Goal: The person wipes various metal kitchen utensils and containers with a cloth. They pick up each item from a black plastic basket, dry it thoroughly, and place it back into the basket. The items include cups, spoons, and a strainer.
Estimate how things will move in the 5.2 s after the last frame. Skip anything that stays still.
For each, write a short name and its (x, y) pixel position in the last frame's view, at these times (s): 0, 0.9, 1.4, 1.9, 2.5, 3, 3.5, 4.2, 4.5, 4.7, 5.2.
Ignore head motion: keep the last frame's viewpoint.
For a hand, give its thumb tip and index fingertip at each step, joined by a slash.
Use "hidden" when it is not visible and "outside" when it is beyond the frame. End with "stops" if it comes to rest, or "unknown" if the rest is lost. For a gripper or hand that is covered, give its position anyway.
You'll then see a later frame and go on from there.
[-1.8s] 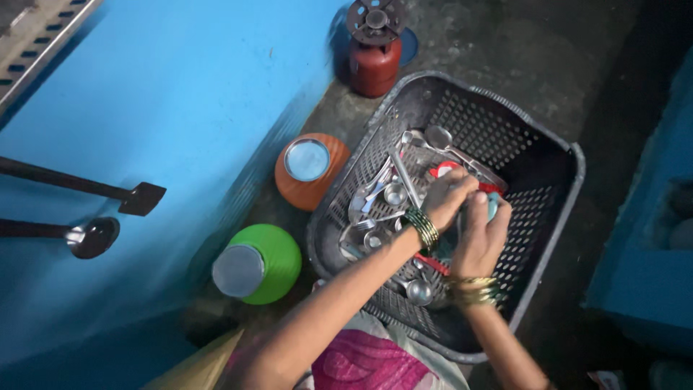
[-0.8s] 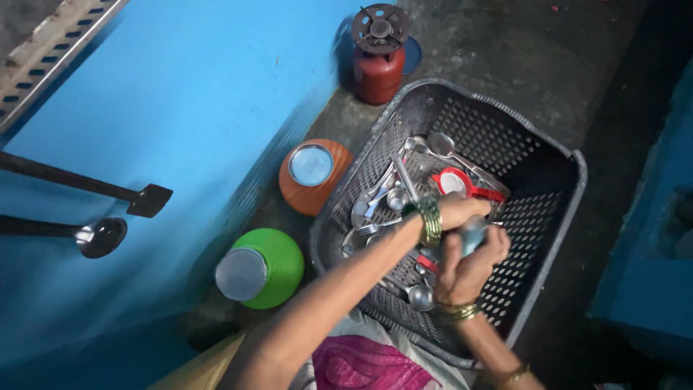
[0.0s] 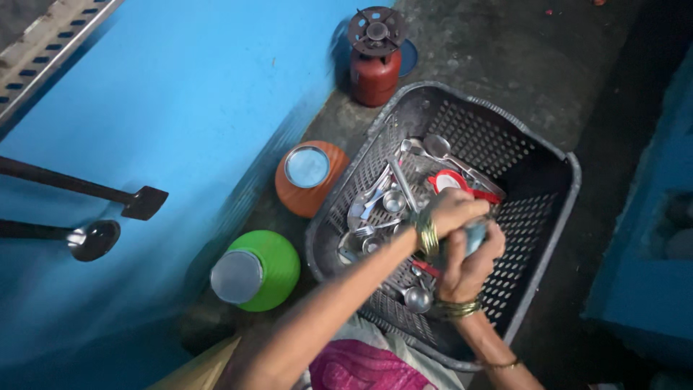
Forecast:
teal striped cloth: (470, 238) (462, 243) (470, 251) (512, 210) (415, 212) (480, 190) (488, 204) (509, 212) (490, 260) (489, 245) (505, 254)
small steel cup: hidden (469, 223) (491, 217) (474, 211) (473, 201) (472, 201) (472, 201) (502, 181) (468, 186) (458, 194) (453, 208)
left hand: (485, 203)/(475, 214) (477, 197)/(468, 205) (502, 205)/(496, 201) (481, 194)/(470, 203) (491, 188)/(483, 212) (473, 166)/(480, 191) (468, 183)/(478, 203) (495, 202)/(506, 192) (468, 181)/(453, 170) (468, 217)/(454, 168) (460, 235)/(458, 176)
right hand: (458, 232)/(490, 218) (446, 250)/(467, 228) (514, 197)/(511, 197) (540, 196)/(538, 180) (462, 229)/(466, 206) (470, 221)/(481, 200) (483, 208)/(504, 191) (493, 239)/(487, 220) (506, 222)/(508, 202) (530, 213)/(525, 198) (565, 230)/(549, 234)

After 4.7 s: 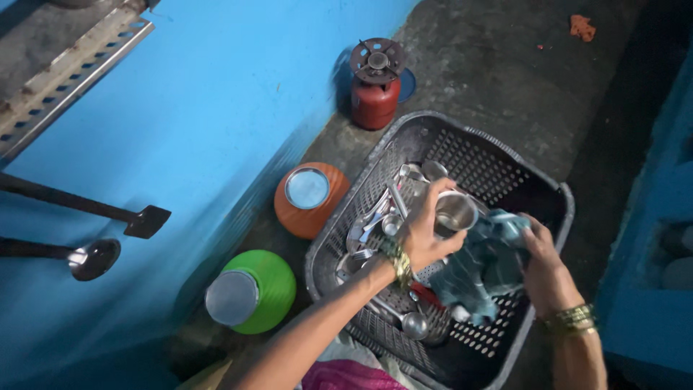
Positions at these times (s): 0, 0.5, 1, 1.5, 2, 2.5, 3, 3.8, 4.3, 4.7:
teal striped cloth: (484, 263) (500, 272) (467, 238) (432, 281) (448, 270) (442, 279) (427, 280) (473, 340) (426, 324) (406, 323)
small steel cup: (454, 213) (452, 226) (462, 238) (461, 230) (464, 231) (475, 224) (458, 228) (454, 257) (428, 277) (411, 260)
left hand: (463, 235)/(450, 187) (456, 253)/(453, 197) (453, 268)/(471, 204) (474, 214)/(470, 222) (471, 213)/(463, 222) (484, 210)/(471, 221) (459, 207)/(457, 214) (444, 234)/(452, 246) (411, 282)/(406, 282) (397, 275)/(397, 274)
right hand: (523, 232)/(519, 218) (556, 250)/(541, 253) (470, 259)/(471, 237) (446, 271)/(466, 242) (452, 281)/(454, 244) (499, 239)/(475, 230) (449, 254)/(456, 241) (467, 274)/(471, 263) (441, 296)/(443, 289) (420, 282)/(424, 275)

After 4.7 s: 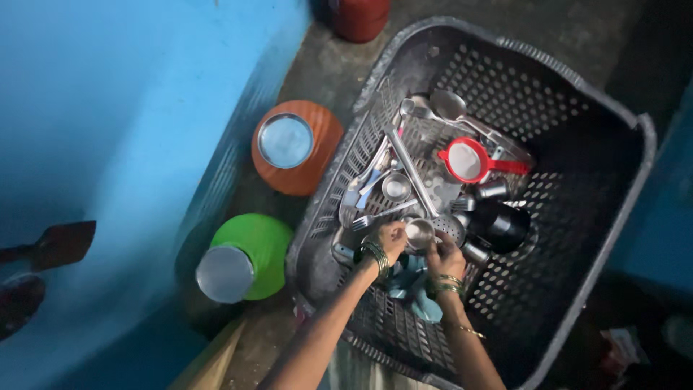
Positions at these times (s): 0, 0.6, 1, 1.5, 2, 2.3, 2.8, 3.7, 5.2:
teal striped cloth: (414, 287) (419, 292) (431, 300) (433, 312) (496, 315) outside (567, 330) (521, 291) (563, 306)
small steel cup: (475, 252) (475, 252) (475, 252) (474, 262) (517, 245) (557, 258) (586, 254) (633, 262) outside
left hand: (403, 231)/(404, 227) (398, 233)/(399, 229) (454, 254)/(455, 248) (472, 273)/(469, 245) (504, 218)/(509, 219) (548, 213)/(562, 225) (591, 211)/(593, 234) (651, 248)/(633, 244) (521, 273)/(521, 254)
right hand: (430, 241)/(435, 231) (460, 254)/(473, 252) (479, 261)/(481, 257) (475, 276)/(468, 272) (537, 303)/(568, 282) outside (613, 313)/(622, 305) (659, 304)/(616, 285) outside

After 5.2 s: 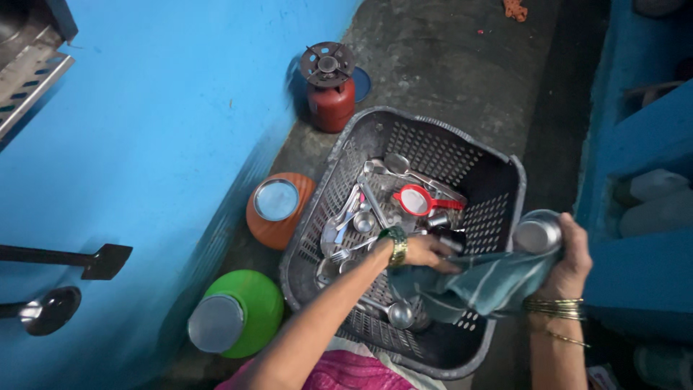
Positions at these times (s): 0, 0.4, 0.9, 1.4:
teal striped cloth: (476, 282) (490, 260) (486, 265) (466, 256)
small steel cup: (537, 233) (560, 235) (572, 235) (540, 233)
left hand: (452, 272)/(453, 263) (416, 224)/(427, 220) (426, 227)/(417, 233) (424, 191)/(436, 200)
right hand: (575, 215)/(559, 216) (597, 219)/(581, 222) (612, 228)/(594, 233) (574, 223)/(558, 242)

